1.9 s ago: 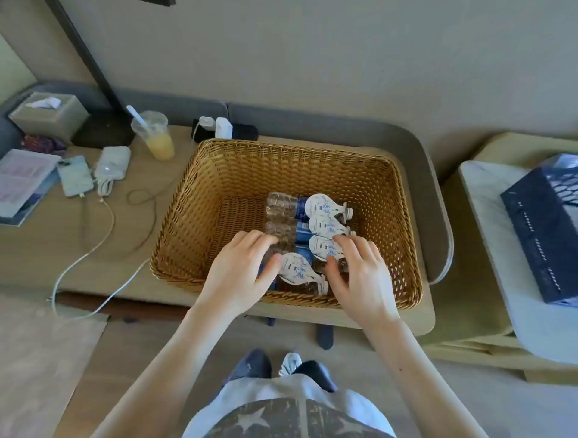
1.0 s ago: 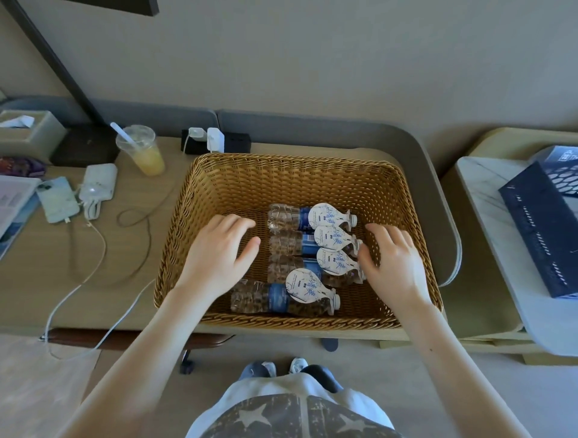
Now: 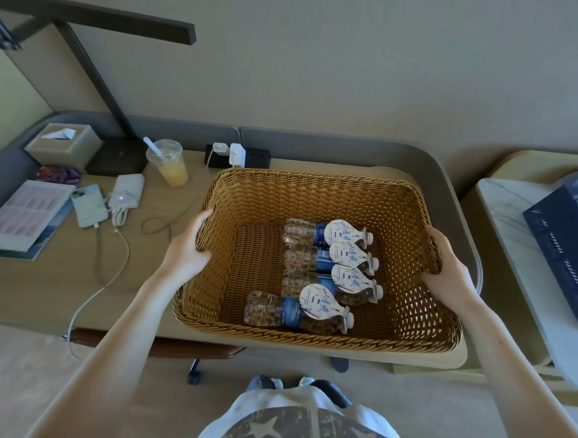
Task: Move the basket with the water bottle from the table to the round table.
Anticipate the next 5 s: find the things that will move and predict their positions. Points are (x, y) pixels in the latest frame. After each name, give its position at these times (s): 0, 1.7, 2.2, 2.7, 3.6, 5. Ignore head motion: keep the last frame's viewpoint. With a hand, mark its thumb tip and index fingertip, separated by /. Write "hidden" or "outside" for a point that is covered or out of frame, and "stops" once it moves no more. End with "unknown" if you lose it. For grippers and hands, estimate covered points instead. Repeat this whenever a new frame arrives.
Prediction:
brown wicker basket: (314, 262) (332, 267) (333, 305) (367, 426) outside hidden
water bottle with blue label and tag: (298, 312) (312, 325) (302, 368) outside outside outside
water bottle with blue label and tag: (331, 286) (348, 297) (349, 335) outside outside hidden
water bottle with blue label and tag: (329, 260) (346, 264) (353, 299) (393, 413) outside hidden
water bottle with blue label and tag: (326, 234) (343, 233) (357, 264) (410, 368) outside hidden
left hand: (208, 251)/(214, 209) (207, 243)/(207, 199) unknown
right hand: (416, 269)/(424, 229) (456, 272)/(451, 227) (479, 352)/(488, 296) outside unknown

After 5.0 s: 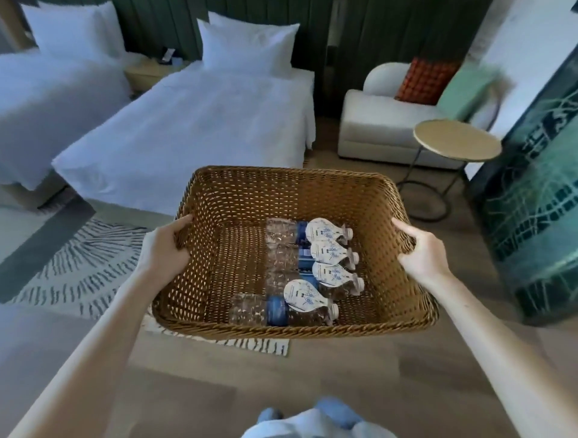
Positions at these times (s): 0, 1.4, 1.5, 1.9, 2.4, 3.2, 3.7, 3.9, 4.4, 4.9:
brown wicker basket: (294, 253) (390, 144) (390, 135) (395, 112) (410, 92) (421, 128) (417, 174) (408, 191) (392, 221) (395, 222)
water bottle with blue label and tag: (284, 310) (377, 167) (378, 157) (388, 129) (400, 103) (404, 133) (401, 180) (394, 197) (380, 227) (382, 227)
water bottle with blue label and tag: (313, 283) (395, 163) (395, 152) (401, 126) (414, 104) (420, 141) (415, 186) (407, 203) (391, 231) (393, 231)
water bottle with blue label and tag: (311, 258) (397, 150) (397, 140) (402, 116) (417, 95) (427, 132) (421, 178) (413, 195) (396, 225) (397, 225)
water bottle with blue label and tag: (308, 232) (398, 138) (398, 129) (403, 106) (420, 87) (433, 126) (427, 171) (419, 189) (400, 220) (402, 220)
left hand: (188, 249)/(190, 216) (328, 133)/(333, 119) (332, 124)/(336, 111) (347, 103)/(351, 92) (368, 81)/(374, 71) (385, 111)/(393, 106) (382, 155)/(389, 151) (377, 173)/(384, 168) (368, 203)/(374, 199) (370, 204)/(376, 198)
right hand: (407, 258)/(395, 219) (453, 159)/(455, 138) (452, 149)/(453, 129) (448, 125)/(448, 109) (458, 107)/(461, 92) (461, 148)/(471, 137) (452, 196)/(460, 187) (440, 213)/(447, 205) (419, 243)/(425, 235) (420, 243)/(426, 236)

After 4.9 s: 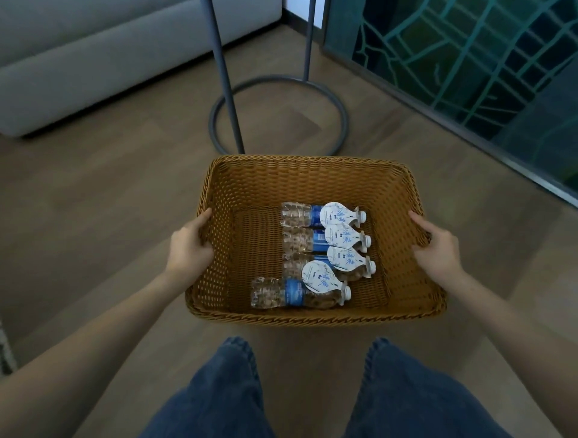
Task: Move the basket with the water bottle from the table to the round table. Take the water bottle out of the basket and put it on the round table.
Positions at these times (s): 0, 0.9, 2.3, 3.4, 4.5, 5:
brown wicker basket: (314, 240) (301, 257) stops
left hand: (204, 244)/(206, 209) outside unknown
right hand: (418, 248)/(412, 213) (488, 39)/(474, 44) unknown

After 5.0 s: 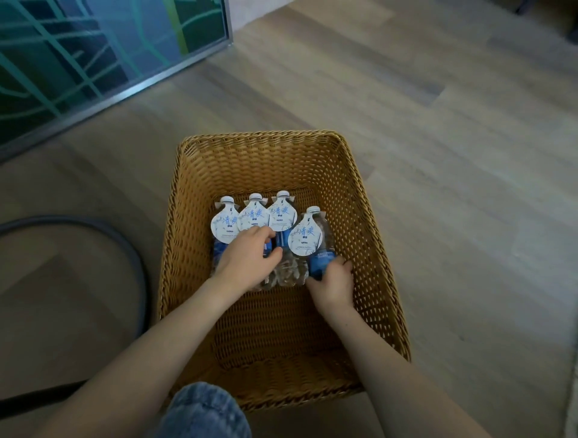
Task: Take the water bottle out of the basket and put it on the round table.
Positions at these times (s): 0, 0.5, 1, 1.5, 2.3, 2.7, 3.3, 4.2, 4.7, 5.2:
water bottle with blue label and tag: (320, 253) (327, 198) (333, 174) (340, 169) (347, 162) (350, 118) hidden hidden hidden hidden
water bottle with blue label and tag: (286, 239) (286, 239) (302, 231) (305, 232) (299, 213) (275, 144) hidden hidden hidden hidden
left hand: (280, 245)/(274, 232) (294, 250)/(286, 239) (317, 246)/(299, 240) (329, 249)/(303, 248) (313, 230)/(297, 219) (299, 175)/(271, 157) unknown
right hand: (308, 276)/(332, 259) (309, 227)/(336, 203) (315, 207)/(342, 179) (322, 202)/(350, 174) (322, 192)/(350, 169) (325, 155)/(351, 127) unknown

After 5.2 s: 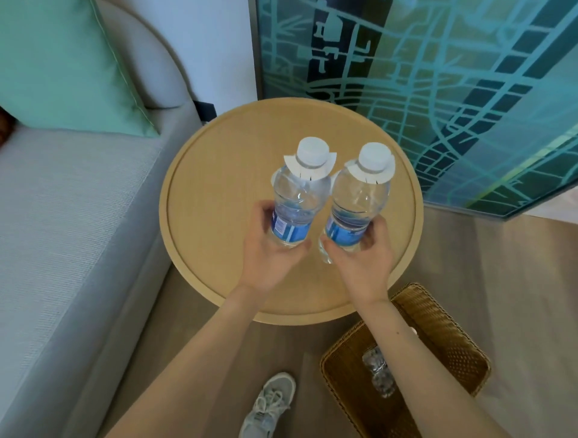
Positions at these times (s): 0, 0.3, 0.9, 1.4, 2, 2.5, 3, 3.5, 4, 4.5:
water bottle with blue label and tag: (354, 208) (344, 211) (343, 217) stops
water bottle with blue label and tag: (297, 200) (286, 207) (278, 218) stops
water bottle with blue label and tag: (387, 379) (387, 379) (387, 379) (387, 379) (387, 379) (387, 379) (401, 371) (399, 369) (431, 370) (532, 380)
water bottle with blue label and tag: (374, 359) (374, 359) (374, 359) (374, 359) (374, 359) (374, 359) (390, 350) (389, 350) (407, 339) (480, 336)
left hand: (313, 241)/(285, 211) (305, 243)/(275, 215) (306, 249)/(270, 215) (352, 325)/(343, 313) outside/(504, 427) (408, 364)/(409, 345) (399, 355)/(384, 335) (392, 358)/(380, 343) (407, 349)/(401, 338) (478, 353)/(465, 335)
right hand: (322, 238)/(354, 211) (315, 240)/(346, 214) (311, 243)/(346, 214) (416, 321)/(421, 300) outside (433, 391)/(450, 388) (401, 366)/(416, 382) (390, 364)/(396, 376) (414, 363)/(425, 371) (496, 369)/(511, 385)

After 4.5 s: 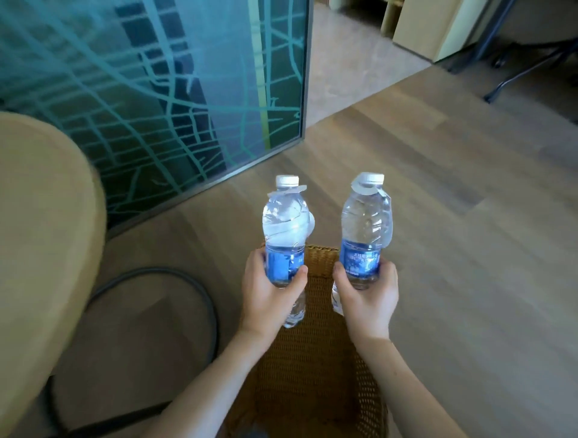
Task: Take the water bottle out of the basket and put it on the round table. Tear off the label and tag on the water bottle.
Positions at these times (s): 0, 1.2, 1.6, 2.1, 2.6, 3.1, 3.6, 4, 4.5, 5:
water bottle with blue label and tag: (362, 246) hidden hidden hidden outside outside hidden hidden hidden hidden

